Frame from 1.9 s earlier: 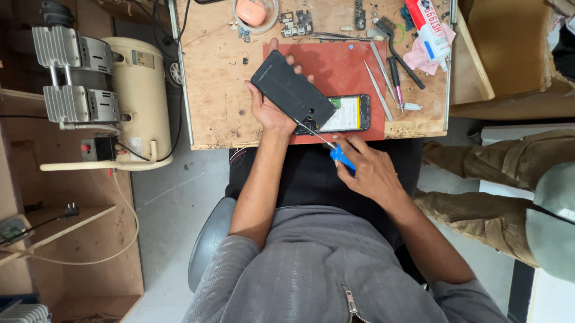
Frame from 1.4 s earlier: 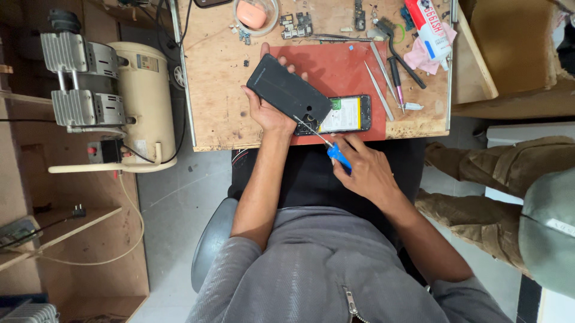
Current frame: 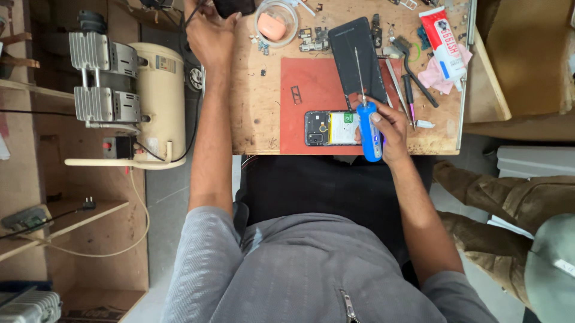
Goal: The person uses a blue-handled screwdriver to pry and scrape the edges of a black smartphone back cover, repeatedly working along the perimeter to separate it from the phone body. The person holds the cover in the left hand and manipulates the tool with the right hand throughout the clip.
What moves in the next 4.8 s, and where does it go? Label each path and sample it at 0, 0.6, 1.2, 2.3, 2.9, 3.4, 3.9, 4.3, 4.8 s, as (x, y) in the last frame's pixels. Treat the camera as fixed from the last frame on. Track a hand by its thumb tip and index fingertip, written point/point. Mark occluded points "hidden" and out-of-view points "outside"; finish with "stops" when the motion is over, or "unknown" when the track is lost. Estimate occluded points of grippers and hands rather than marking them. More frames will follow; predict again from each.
black smartphone back cover: (358, 63) (357, 64) (358, 63) (357, 67) (356, 68) (345, 58) (328, 65) (332, 72) (332, 76)
blue-handled screwdriver: (367, 118) (366, 119) (368, 118) (367, 121) (366, 124) (361, 127) (366, 150) (362, 158) (358, 163)
left hand: (238, 15)/(205, 3) (232, 8)/(211, 7) (229, 15)/(215, 13) outside/(213, 6) (228, 1)/outside (299, 63)/(332, 48) (295, 63)/(346, 28) (296, 65)/(356, 40) (297, 65)/(358, 45)
right hand: (373, 115)/(360, 98) (374, 116)/(360, 98) (374, 114)/(361, 96) (372, 118)/(361, 99) (371, 120)/(359, 102) (370, 125)/(355, 103) (365, 156)/(370, 129) (361, 166)/(363, 139) (358, 170)/(359, 144)

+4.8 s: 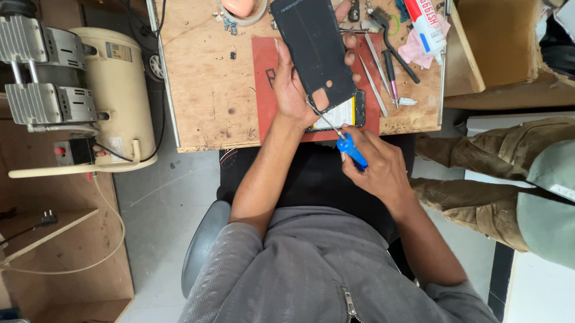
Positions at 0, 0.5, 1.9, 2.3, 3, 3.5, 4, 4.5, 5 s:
black smartphone back cover: (314, 50) (316, 50) (306, 46) (306, 47) (300, 49) (291, 47) (287, 48) stops
blue-handled screwdriver: (346, 144) (347, 142) (350, 153) (351, 154) (348, 153) (359, 154) stops
left hand: (273, 38)/(340, 11) (270, 44)/(344, 11) (258, 51)/(328, 9) (259, 53)/(328, 10) (254, 55)/(321, 8) (246, 56)/(310, 0) (241, 57)/(303, 5) stops
right hand: (346, 151)/(346, 125) (345, 150)/(349, 120) (349, 162)/(352, 133) (350, 163)/(353, 134) (346, 162)/(350, 131) (358, 162)/(364, 132) (356, 164)/(362, 133) (358, 162)/(363, 132) (357, 166)/(360, 137)

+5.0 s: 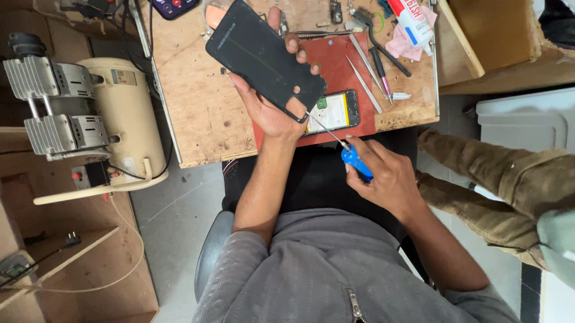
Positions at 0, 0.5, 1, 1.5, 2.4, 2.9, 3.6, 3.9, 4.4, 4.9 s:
black smartphone back cover: (265, 60) (266, 61) (263, 65) (256, 75) (253, 79) (251, 84) (259, 83) (270, 84) (286, 85) (288, 85)
blue-handled screwdriver: (349, 155) (347, 159) (344, 165) (340, 169) (339, 172) (334, 174) (365, 153) (359, 161) (351, 167) (356, 163)
left hand: (222, 77)/(274, 20) (225, 77)/(276, 21) (223, 90)/(268, 22) (220, 108)/(258, 31) (215, 121)/(255, 37) (217, 126)/(252, 36) (212, 80)/(288, 56) (227, 56)/(315, 68) (252, 54)/(331, 69) (256, 50)/(336, 48)
right hand: (351, 165)/(349, 137) (349, 168)/(347, 140) (344, 174)/(341, 144) (340, 181)/(336, 150) (341, 185)/(335, 153) (336, 186)/(330, 153) (361, 166)/(361, 133) (361, 168)/(353, 141) (357, 172)/(344, 148) (359, 174)/(350, 147)

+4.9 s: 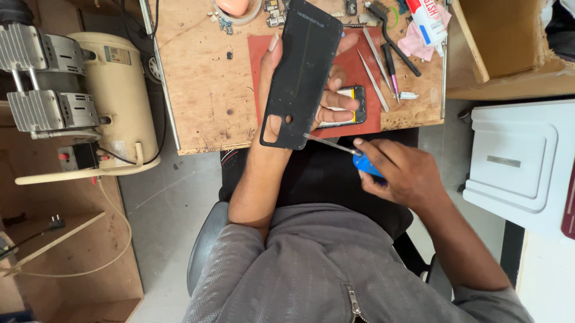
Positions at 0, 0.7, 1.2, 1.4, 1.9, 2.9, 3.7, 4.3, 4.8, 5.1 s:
black smartphone back cover: (299, 74) (298, 75) (303, 74) (306, 75) (308, 77) (309, 79) (312, 81) stops
blue-handled screwdriver: (362, 161) (358, 170) (366, 158) (367, 160) (370, 160) (369, 164) (373, 159) (376, 162) stops
left hand: (270, 33)/(353, 39) (266, 37)/(348, 34) (270, 40)/(349, 40) (277, 41)/(354, 43) (284, 44)/(356, 41) (284, 44)/(358, 45) (284, 46)/(360, 44) (286, 50)/(356, 43) stops
right hand: (363, 171)/(357, 143) (362, 177)/(353, 150) (369, 169)/(362, 140) (371, 170)/(363, 139) (372, 172)/(365, 141) (372, 173)/(363, 144) (377, 171)/(371, 138) stops

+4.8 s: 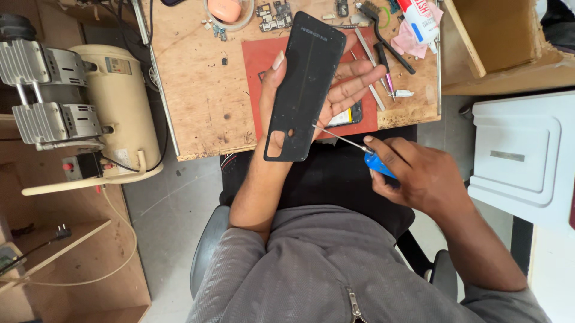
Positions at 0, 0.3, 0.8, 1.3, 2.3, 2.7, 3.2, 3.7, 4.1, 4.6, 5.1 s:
black smartphone back cover: (304, 86) (305, 85) (301, 87) (279, 96) (294, 151) (319, 118) (314, 110) (314, 109) (317, 105) stops
blue-handled screwdriver: (373, 159) (375, 158) (370, 160) (347, 171) (424, 227) (379, 149) (361, 133) (356, 141) (362, 134) (369, 128) (361, 137)
left hand: (277, 55)/(345, 45) (277, 56)/(347, 46) (267, 60)/(339, 42) (241, 101)/(296, 22) (239, 190)/(271, 67) (275, 148)/(303, 54) (272, 144)/(308, 52) (274, 141)/(309, 47) (277, 135)/(306, 44) stops
right hand: (377, 171)/(369, 138) (378, 172)/(370, 139) (372, 174)/(364, 142) (348, 182)/(342, 147) (404, 235)/(405, 190) (380, 161)/(396, 116) (359, 148)/(367, 102) (358, 151)/(364, 107) (358, 153)/(365, 110) (363, 149)/(372, 105) (355, 157)/(359, 114)

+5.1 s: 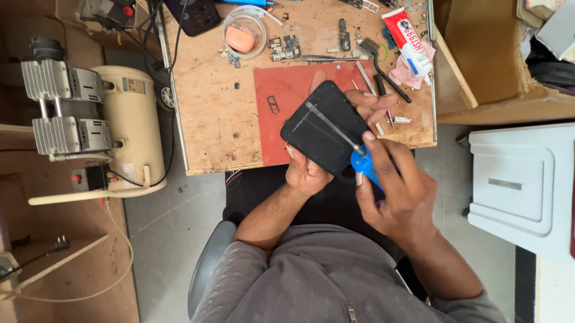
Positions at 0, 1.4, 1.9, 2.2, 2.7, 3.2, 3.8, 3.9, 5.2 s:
black smartphone back cover: (325, 129) (323, 124) (322, 122) (321, 122) (318, 115) (315, 116) (314, 117) (314, 117) (308, 120)
blue-handled screwdriver: (363, 161) (349, 178) (351, 179) (351, 183) (355, 186) (353, 186) (351, 186) (349, 185) (352, 197)
left hand: (291, 156)/(320, 76) (270, 135)/(314, 71) (269, 134)/(312, 69) (266, 132)/(309, 68) (262, 130)/(303, 65) (259, 133)/(297, 65) (258, 136)/(296, 65) (259, 136)/(297, 65) (251, 138)/(283, 66)
right hand: (357, 179)/(362, 140) (353, 189)/(349, 153) (355, 192)/(350, 155) (355, 195)/(350, 161) (359, 197)/(354, 162) (356, 198)/(351, 163) (354, 197)/(349, 163) (354, 196)/(348, 163) (355, 208)/(352, 174)

